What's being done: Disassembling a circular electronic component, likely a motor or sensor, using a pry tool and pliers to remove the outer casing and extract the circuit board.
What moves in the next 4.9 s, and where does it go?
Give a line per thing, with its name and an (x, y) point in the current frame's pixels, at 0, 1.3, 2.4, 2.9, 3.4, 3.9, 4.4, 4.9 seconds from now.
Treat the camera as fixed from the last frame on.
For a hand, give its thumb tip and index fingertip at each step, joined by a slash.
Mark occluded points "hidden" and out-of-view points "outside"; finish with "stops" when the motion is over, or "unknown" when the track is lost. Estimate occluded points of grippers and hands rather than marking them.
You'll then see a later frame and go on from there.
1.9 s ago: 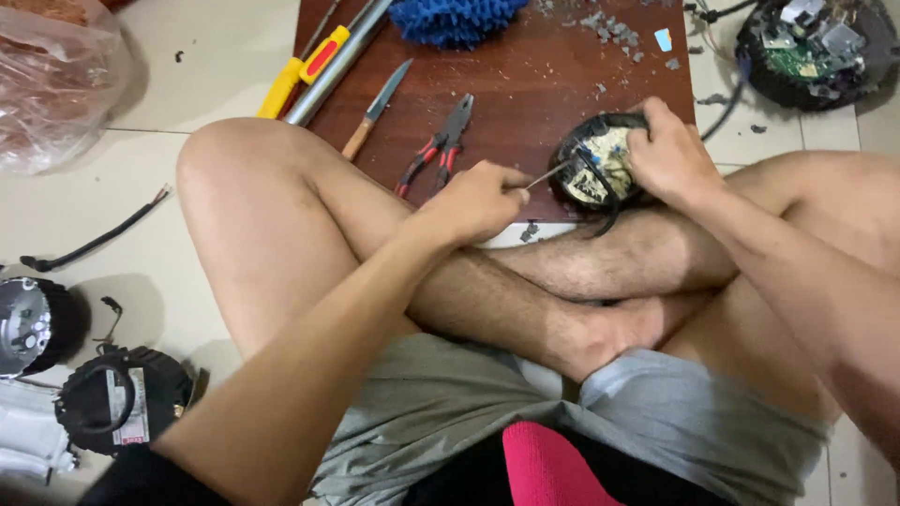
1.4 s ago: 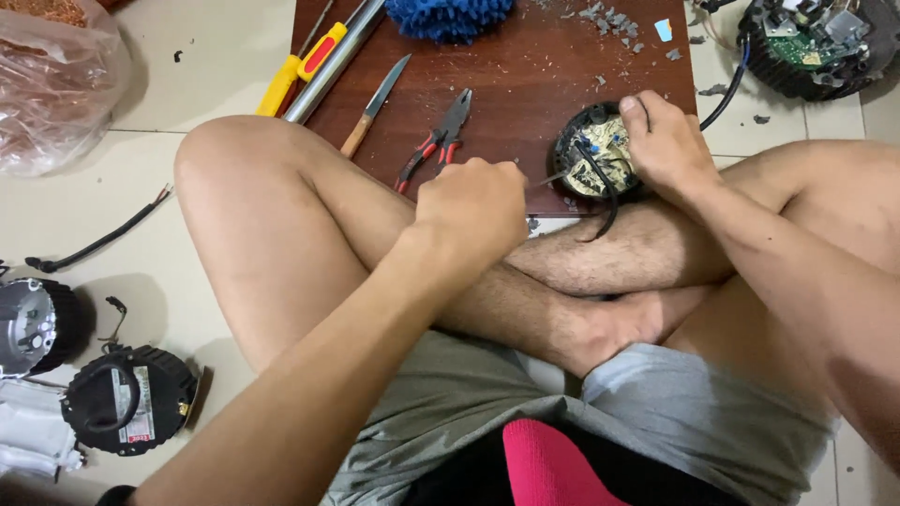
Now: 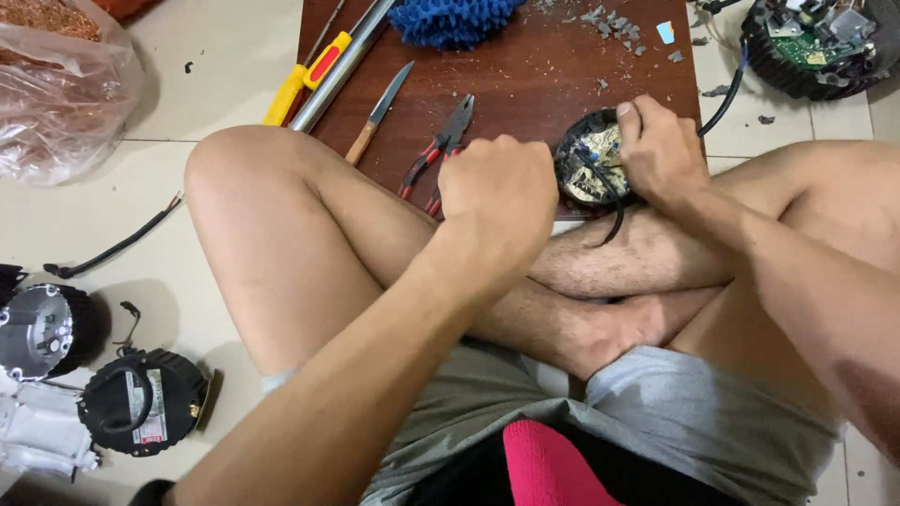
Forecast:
round black casing with cable: (600, 159) (590, 161) (605, 146) (600, 148) (595, 159) (590, 158) (590, 158) (582, 151)
round cream and green circuit board: (598, 164) (591, 163) (602, 150) (600, 151) (593, 163) (591, 161) (582, 167) (575, 159)
blue-handled screwdriver: hidden (490, 172) (491, 152) (518, 150) (509, 154) (501, 158) (492, 146) (446, 134)
left hand: (514, 186)/(518, 191) (479, 175)/(473, 187) (479, 157)/(449, 169) (483, 156)/(476, 160) (522, 149)/(519, 161) (489, 162)/(474, 172) (480, 152)/(458, 155) (555, 104)/(515, 115)
right hand: (618, 109)/(613, 127) (604, 113)/(594, 125) (637, 96)/(634, 116) (626, 99)/(628, 120) (603, 111)/(607, 129) (607, 106)/(605, 121) (586, 143)/(590, 143) (597, 118)/(583, 127)

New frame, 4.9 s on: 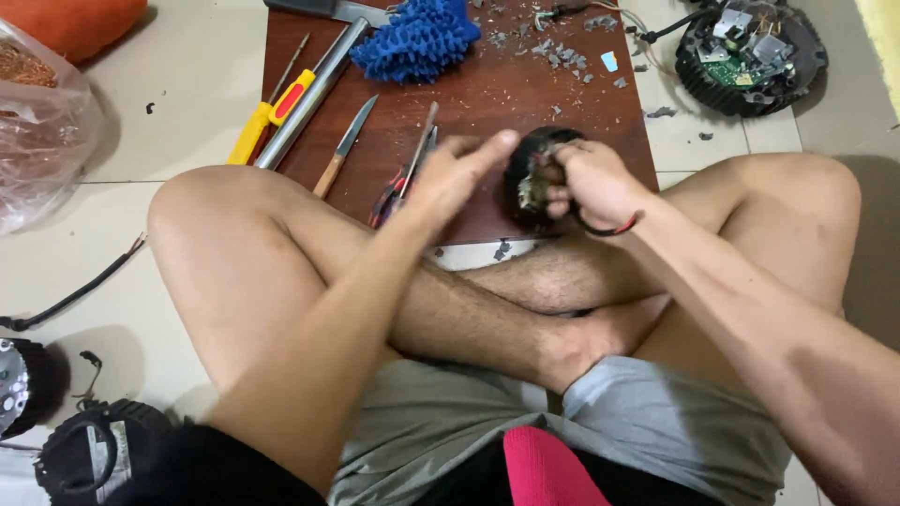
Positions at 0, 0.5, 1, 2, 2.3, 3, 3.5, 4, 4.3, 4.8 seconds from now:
round black casing with cable: (541, 177) (525, 216) (524, 224) (507, 222) (521, 217) (522, 213) (538, 210) (534, 214) (524, 210) (536, 216)
round cream and green circuit board: (536, 184) (524, 227) (517, 239) (516, 214) (515, 208) (518, 205) (530, 204) (527, 211) (521, 208) (529, 211)
blue-handled screwdriver: (412, 166) (411, 188) stops
left hand: (512, 136)/(478, 145) (517, 162)/(524, 198) (542, 180)/(520, 199) (500, 194)/(478, 176) (497, 187)/(498, 175) (489, 183)/(487, 177) (503, 181)/(507, 173) (502, 182)/(505, 174) (506, 157)/(491, 179) (521, 164)/(513, 180)
right hand: (553, 147)/(542, 154) (518, 182)/(513, 195) (521, 199)/(518, 230) (506, 225)/(496, 228) (511, 218)/(505, 231) (514, 211)/(504, 230) (515, 210)/(517, 236) (520, 218)/(522, 243) (505, 221)/(506, 242) (512, 219)/(521, 252)

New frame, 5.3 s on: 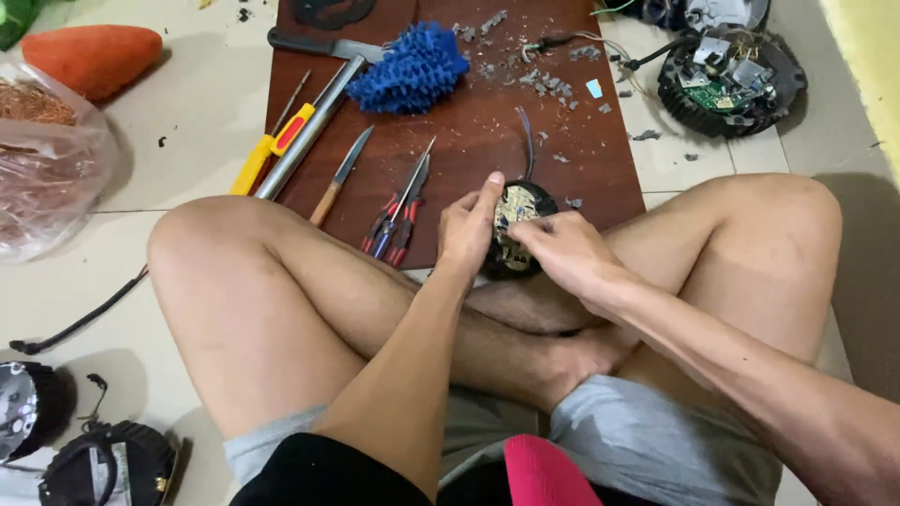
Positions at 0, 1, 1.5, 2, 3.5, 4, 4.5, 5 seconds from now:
round black casing with cable: (519, 229) (512, 237) (498, 210) (510, 215) (467, 190) (465, 150) (469, 142) (469, 142)
round cream and green circuit board: (516, 225) (544, 236) (516, 208) (521, 204) (605, 81) (548, 115) (490, 193) (513, 212)
left hand: (501, 177)/(496, 197) (507, 185)/(495, 216) (506, 167)/(484, 173) (514, 188)/(488, 189) (443, 210)/(454, 220) (447, 188)/(447, 176) (471, 208)/(458, 202) (487, 230)/(480, 220)
right hand: (510, 232)/(518, 259) (561, 238)/(573, 275) (534, 216)/(530, 216) (505, 216)/(538, 215) (663, 57)/(641, 92) (584, 121)/(561, 129) (533, 214)/(520, 190) (520, 226)/(538, 188)

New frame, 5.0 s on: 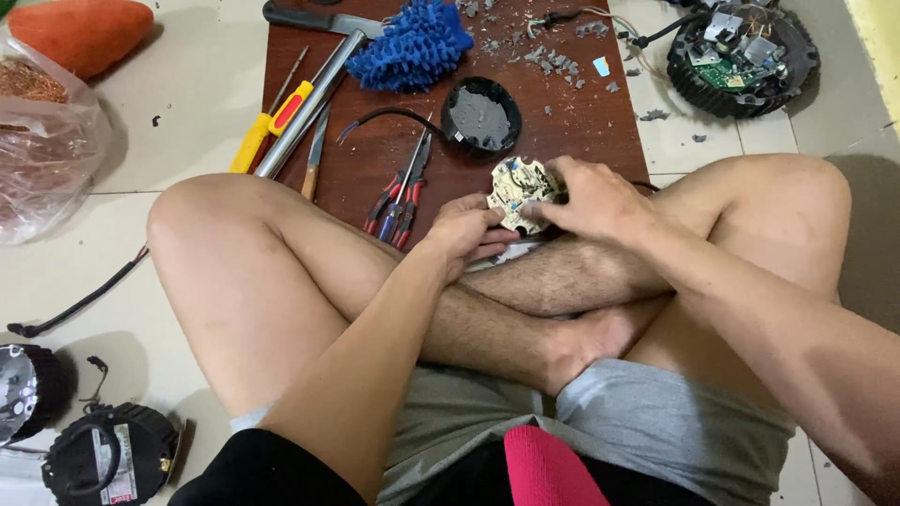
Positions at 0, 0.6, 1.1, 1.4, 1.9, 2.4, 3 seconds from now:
round cream and green circuit board: (525, 194) (527, 190) (524, 184) (520, 173) (554, 178) (549, 184) (589, 127)
wooden-handled knife: (314, 156) (314, 156) (314, 156) (314, 156) (324, 142) (357, 137) (594, 107)
left hand: (498, 212)/(491, 202) (490, 210)/(490, 193) (492, 208)/(494, 195) (493, 197)/(494, 183) (362, 177)/(327, 164) (341, 148)/(318, 153) (521, 175)/(518, 175)
right hand: (532, 209)/(551, 170) (560, 158)/(551, 166) (577, 139)/(590, 130) (544, 176)/(553, 150) (581, 204)/(576, 172) (558, 177)/(597, 138) (606, 131)/(596, 131)

